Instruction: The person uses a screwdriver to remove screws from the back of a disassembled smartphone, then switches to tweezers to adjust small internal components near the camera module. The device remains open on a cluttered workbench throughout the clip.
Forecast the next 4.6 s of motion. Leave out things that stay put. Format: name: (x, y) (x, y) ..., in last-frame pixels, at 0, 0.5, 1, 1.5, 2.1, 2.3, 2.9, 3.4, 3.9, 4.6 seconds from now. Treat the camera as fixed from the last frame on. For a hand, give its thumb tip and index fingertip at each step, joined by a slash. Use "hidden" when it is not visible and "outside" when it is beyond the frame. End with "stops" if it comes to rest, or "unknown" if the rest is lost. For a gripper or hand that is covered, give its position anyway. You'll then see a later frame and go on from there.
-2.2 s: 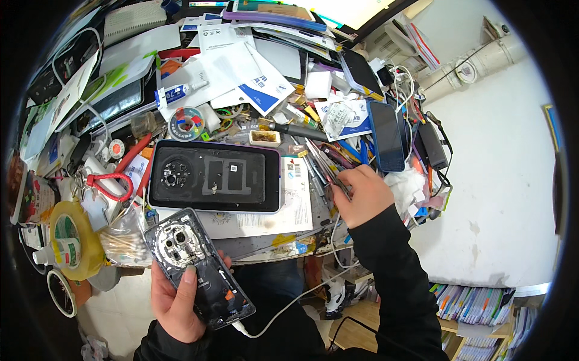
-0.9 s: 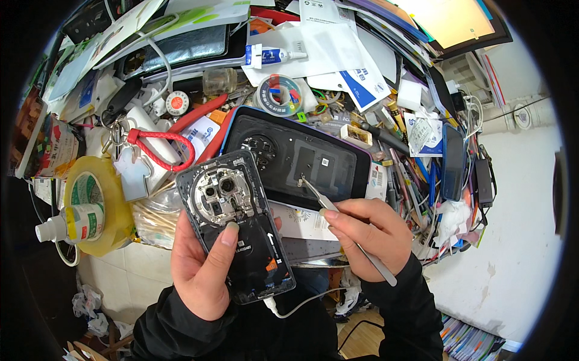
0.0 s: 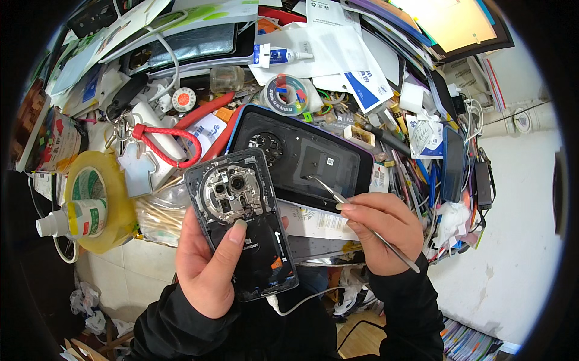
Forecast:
opened black smartphone: (242, 226) (248, 231) (253, 233) stops
metal tweezers: (365, 222) (384, 202) (334, 232) (326, 268) (329, 259) stops
white charging cable: (306, 300) (300, 305) (283, 307) (278, 303) (276, 301) stops
small metal bracket: (308, 178) (315, 207) (294, 216) (273, 224) (267, 226) stops
left hand: (237, 226)/(229, 185) (249, 232)/(241, 189) (254, 238)/(246, 192) (259, 242)/(248, 195) unknown
right hand: (347, 224)/(344, 206) (401, 189)/(367, 193) (343, 256)/(334, 238) (312, 281)/(300, 271) (314, 275)/(311, 267) (314, 276)/(310, 270) (313, 273)/(309, 267) (320, 271)/(315, 265) (319, 272)/(312, 266) (312, 274)/(306, 267)

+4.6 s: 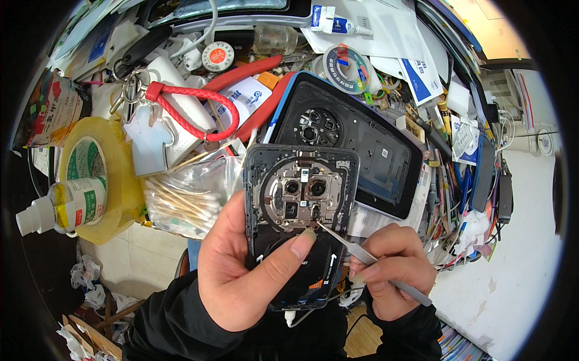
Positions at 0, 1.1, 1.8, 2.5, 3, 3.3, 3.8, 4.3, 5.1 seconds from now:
opened black smartphone: (298, 228) (296, 230) (287, 235) stops
metal tweezers: (375, 264) (375, 262) (482, 224) (423, 233) (418, 225) (407, 252) (364, 273) stops
white charging cable: (314, 310) (315, 309) (349, 311) (343, 312) (342, 311) (333, 313) (326, 311) stops
left hand: (306, 243)/(293, 185) (306, 244)/(295, 190) (292, 229)/(281, 187) (286, 224)/(271, 185) (293, 229)/(281, 191) stops
right hand: (353, 280)/(351, 273) (366, 273)/(360, 250) (486, 217)/(458, 219) (403, 227)/(410, 204) (402, 219)/(405, 201) (388, 259)/(396, 247) (346, 285)/(342, 278) (346, 282)/(338, 276) (351, 285)/(345, 277)

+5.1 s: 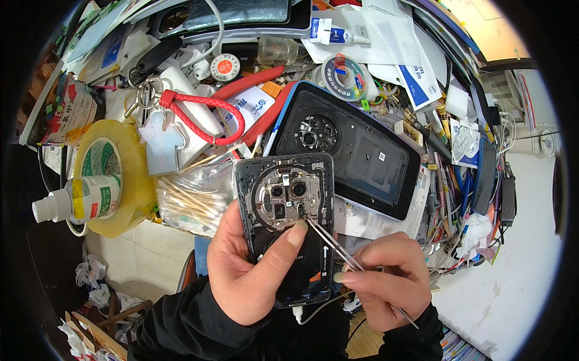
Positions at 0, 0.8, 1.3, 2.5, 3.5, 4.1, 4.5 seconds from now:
metal tweezers: (362, 271) (417, 197) (417, 194) (361, 263) (361, 260) (353, 272) (353, 276)
white charging cable: (323, 306) (337, 305) (336, 306) (324, 310) stops
left hand: (294, 228)/(284, 192) (290, 226)/(278, 186) (290, 226)/(279, 186) (278, 214)/(283, 184) (289, 232)/(285, 189) (282, 231)/(285, 189) (279, 215)/(284, 185)
right hand: (349, 282)/(342, 272) (419, 187)/(406, 177) (417, 184)/(402, 173) (349, 279)/(348, 261) (348, 277)/(346, 259) (334, 287)/(334, 271) (333, 294)/(335, 279)

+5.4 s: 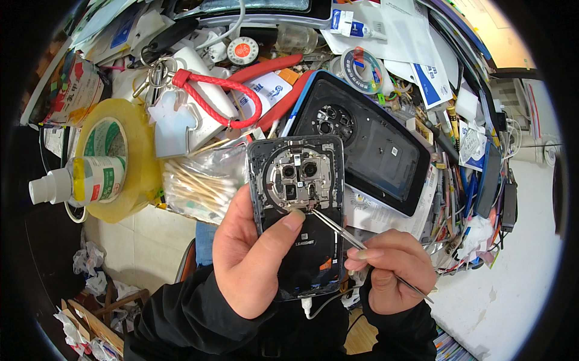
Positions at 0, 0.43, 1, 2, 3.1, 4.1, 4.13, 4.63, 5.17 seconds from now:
metal tweezers: (372, 255) (371, 255) (392, 253) (432, 207) (383, 261) (382, 262) (382, 262) (427, 219) (429, 205)
white charging cable: (328, 302) (328, 302) (334, 300) (350, 299) (340, 301) (338, 301) (338, 300) (349, 300) (350, 300)
left hand: (294, 215)/(298, 177) (295, 215)/(298, 175) (295, 218)/(295, 177) (301, 219)/(290, 175) (306, 225)/(292, 177) (304, 226)/(290, 179) (303, 226)/(290, 178) (300, 226)/(286, 171) (300, 226)/(290, 177)
right hand: (360, 272)/(358, 252) (360, 271)/(358, 251) (391, 267)/(385, 247) (432, 203)/(423, 184) (361, 273)/(365, 261) (364, 273)/(363, 266) (365, 272)/(364, 266) (415, 221)/(422, 198) (432, 201)/(422, 183)

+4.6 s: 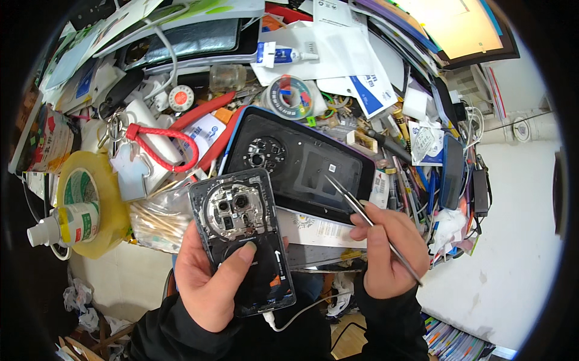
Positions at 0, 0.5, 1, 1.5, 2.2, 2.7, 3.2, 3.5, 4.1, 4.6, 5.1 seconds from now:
metal tweezers: (374, 227) (375, 213) (372, 223) (308, 287) (303, 269) (304, 271) (380, 213) (376, 210) (375, 212) (291, 285) (285, 282)
white charging cable: (304, 310) (305, 311) (301, 312) (288, 317) (278, 318) (279, 318) (302, 313) (303, 312) (301, 313) (275, 322) (264, 322)
left hand: (247, 249)/(232, 201) (247, 249)/(236, 206) (217, 232)/(236, 203) (212, 224)/(244, 205) (166, 221)/(237, 198) (167, 220)/(238, 198) (169, 223)/(237, 200) (168, 223)/(237, 198) (171, 221)/(239, 200) (157, 221)/(244, 195) (159, 222)/(245, 194)
right hand: (362, 230)/(365, 208) (376, 209)/(366, 193) (380, 220)/(362, 205) (301, 304)/(291, 284) (296, 286)/(289, 264) (298, 288)/(292, 267) (365, 212)/(367, 192) (360, 210)/(363, 193) (360, 208)/(362, 193) (288, 300)/(269, 294) (279, 297)/(261, 288)

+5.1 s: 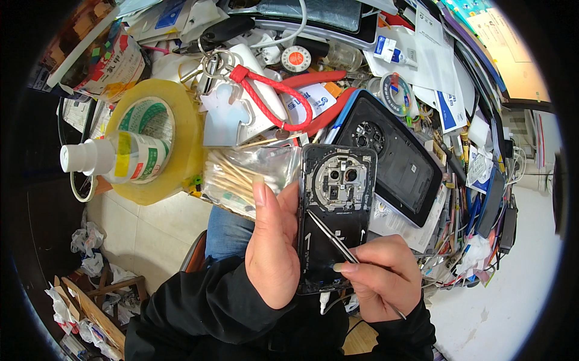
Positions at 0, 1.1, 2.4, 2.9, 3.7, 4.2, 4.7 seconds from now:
metal tweezers: (357, 264) (441, 224) (413, 245) (400, 251) (401, 254) (397, 252) (430, 236)
white charging cable: (337, 301) (365, 298) (358, 299) stops
left hand: (250, 177)/(338, 171) (252, 179)/(324, 171) (254, 177)/(331, 175) (249, 178)/(330, 173) (257, 177)/(333, 173) (252, 179)/(332, 174) (259, 176)/(328, 174)
right hand: (342, 279)/(338, 267) (432, 223)/(437, 204) (399, 255)/(402, 237) (384, 260)/(384, 243) (384, 261)/(386, 245) (381, 260)/(382, 244) (416, 242)/(428, 219)

